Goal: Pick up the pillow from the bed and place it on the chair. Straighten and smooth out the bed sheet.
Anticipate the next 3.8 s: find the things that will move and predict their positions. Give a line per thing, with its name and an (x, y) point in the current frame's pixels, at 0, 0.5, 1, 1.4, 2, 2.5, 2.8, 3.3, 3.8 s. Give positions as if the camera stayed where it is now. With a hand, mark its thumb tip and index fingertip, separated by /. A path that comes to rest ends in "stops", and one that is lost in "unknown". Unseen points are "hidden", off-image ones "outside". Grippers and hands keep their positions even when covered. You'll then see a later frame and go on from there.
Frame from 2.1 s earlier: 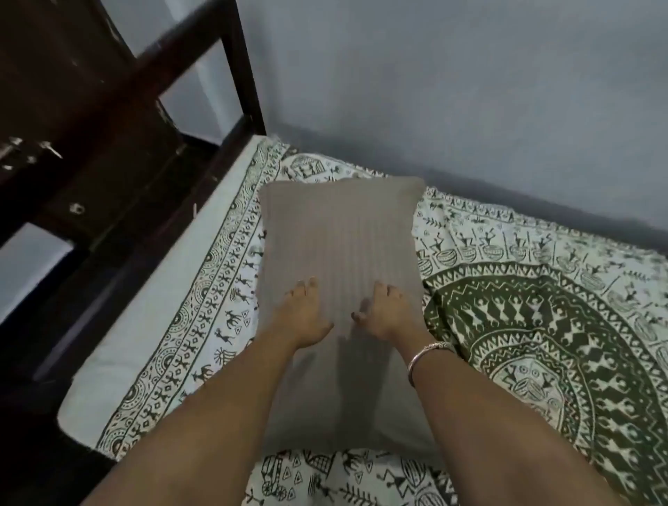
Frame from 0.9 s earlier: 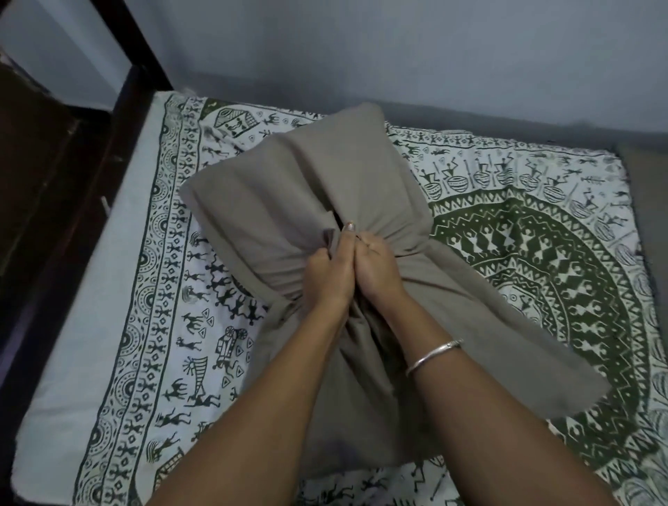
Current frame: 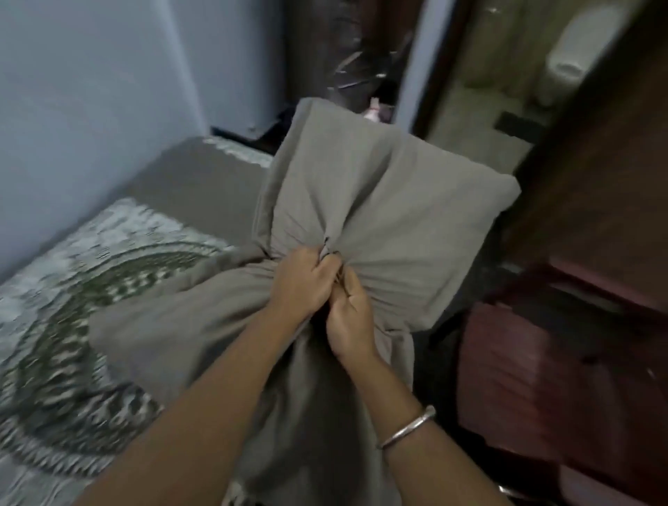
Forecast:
grey-brown pillow: (318, 273) outside outside outside hidden hidden hidden hidden hidden
left hand: (339, 250)/(323, 276) outside/(655, 314) (645, 334)/(636, 327) (488, 297)/(478, 289) outside outside outside outside outside
right hand: (325, 276)/(314, 262) outside/(654, 318) (622, 338)/(658, 335) (470, 310)/(475, 290) outside outside outside outside outside

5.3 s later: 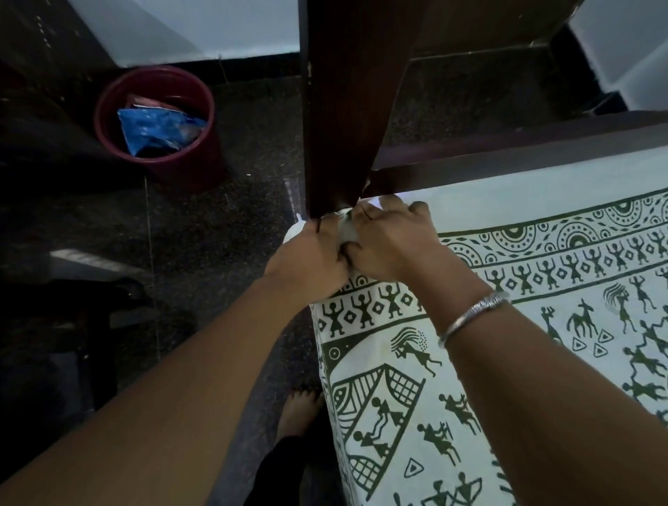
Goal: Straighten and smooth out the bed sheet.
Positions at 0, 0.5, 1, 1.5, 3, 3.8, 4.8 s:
green and white patterned bed sheet: (543, 313) (557, 332) (587, 340) (640, 332) outside outside outside
left hand: (346, 250)/(335, 215) (385, 266)/(372, 216) (428, 262)/(401, 200) (488, 244)/(491, 194) outside outside outside
right hand: (346, 238)/(352, 204) (391, 247)/(407, 202) (447, 249)/(474, 204) (487, 216)/(517, 176) outside outside outside

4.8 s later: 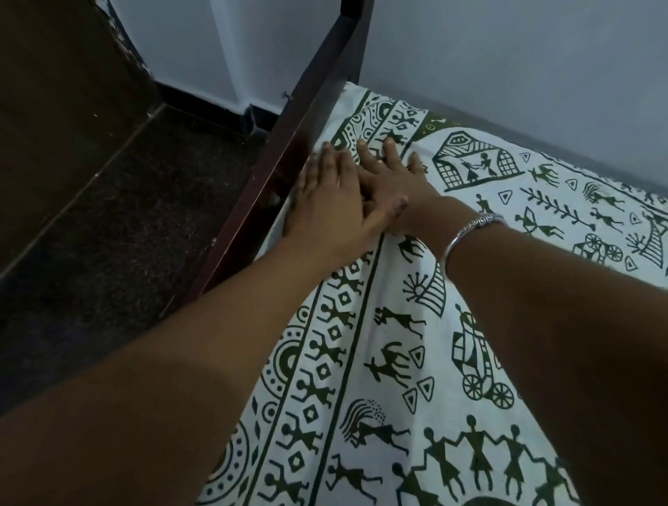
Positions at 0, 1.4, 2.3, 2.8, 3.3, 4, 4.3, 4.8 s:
green and white patterned bed sheet: (449, 323) (467, 394) (457, 438) (495, 446) (543, 479) outside outside outside
left hand: (403, 202)/(346, 142) outside outside outside outside unknown
right hand: (340, 198)/(340, 144) outside outside outside outside outside outside outside

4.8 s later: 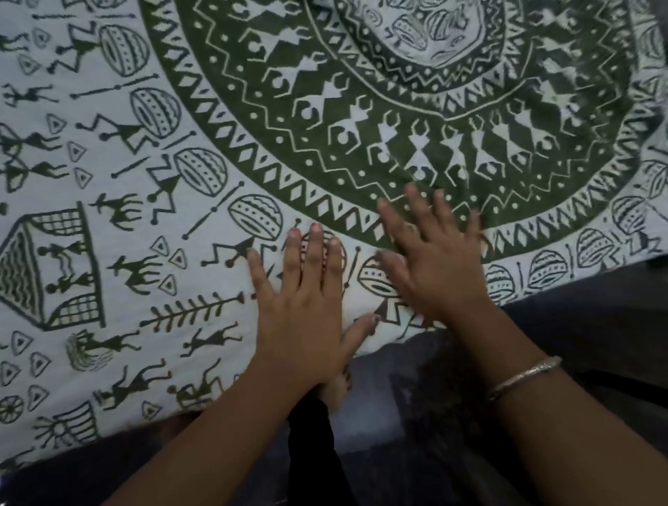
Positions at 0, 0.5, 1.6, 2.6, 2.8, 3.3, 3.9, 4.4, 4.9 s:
green and white patterned bed sheet: (355, 125) (342, 106) (351, 114) (361, 122) (361, 122) (361, 122) (384, 140) (393, 140) (397, 129)
grey-brown blanket: hidden outside outside outside (666, 39) outside outside stops
left hand: (369, 310)/(326, 243) (479, 265)/(453, 213) outside/(665, 143) outside outside outside outside outside outside
right hand: (378, 247)/(382, 199) (471, 233)/(466, 190) (667, 168)/(667, 149) outside outside outside outside outside outside

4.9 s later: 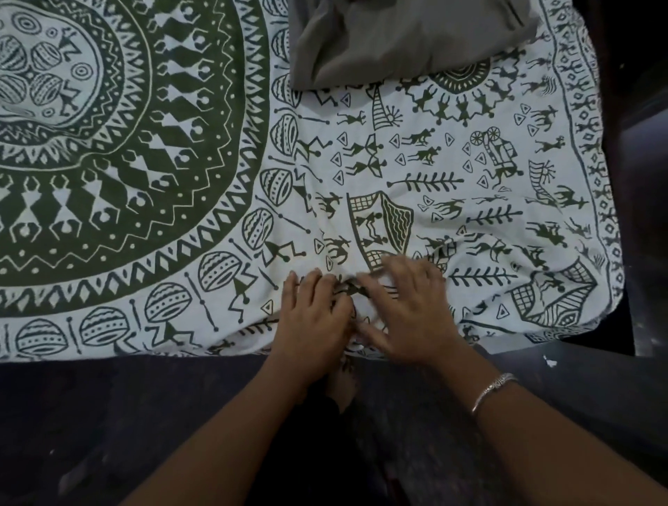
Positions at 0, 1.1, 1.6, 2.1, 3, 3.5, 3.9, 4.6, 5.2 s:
green and white patterned bed sheet: (230, 167) (293, 200) (324, 218) (325, 217) (333, 206) (385, 254) (406, 260) (336, 209) (372, 160)
left hand: (349, 320)/(334, 307) (497, 328)/(493, 300) (535, 360)/(543, 346) (599, 317)/(578, 302) (569, 157)/(575, 121) (538, 81)/(520, 57) (545, 87)/(533, 60) (599, 216)/(581, 187) (637, 287)/(632, 261)
right hand: (358, 321)/(366, 271) (555, 270)/(587, 268) (592, 301)/(595, 308) (618, 271)/(624, 279) (581, 165)/(575, 143) (520, 101)/(526, 67) (536, 82)/(542, 51) (591, 197)/(601, 162) (629, 306)/(613, 300)

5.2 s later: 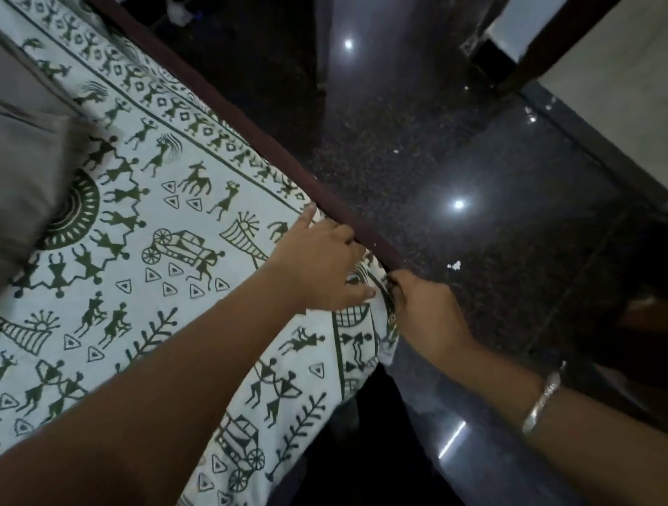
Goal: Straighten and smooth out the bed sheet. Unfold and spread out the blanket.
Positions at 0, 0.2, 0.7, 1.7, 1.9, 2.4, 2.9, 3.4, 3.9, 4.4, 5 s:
green and white patterned bed sheet: (167, 261) (182, 261) (198, 275) (193, 267) (169, 260) (116, 278) outside stops
grey-brown blanket: (31, 157) (31, 157) (31, 157) (31, 157) (31, 157) (31, 157) (31, 157) outside outside outside outside
left hand: (376, 284)/(370, 239) (373, 296)/(379, 246) (384, 312)/(395, 262) (380, 275)/(373, 241) (344, 242)/(330, 214) (257, 223)/(264, 180) outside outside outside outside outside
right hand: (398, 286)/(388, 283) (396, 298)/(380, 293) (384, 298)/(386, 292) (377, 283)/(378, 293) (346, 270)/(345, 238) (269, 200)/(272, 194) outside outside outside outside (176, 409)/(149, 389)

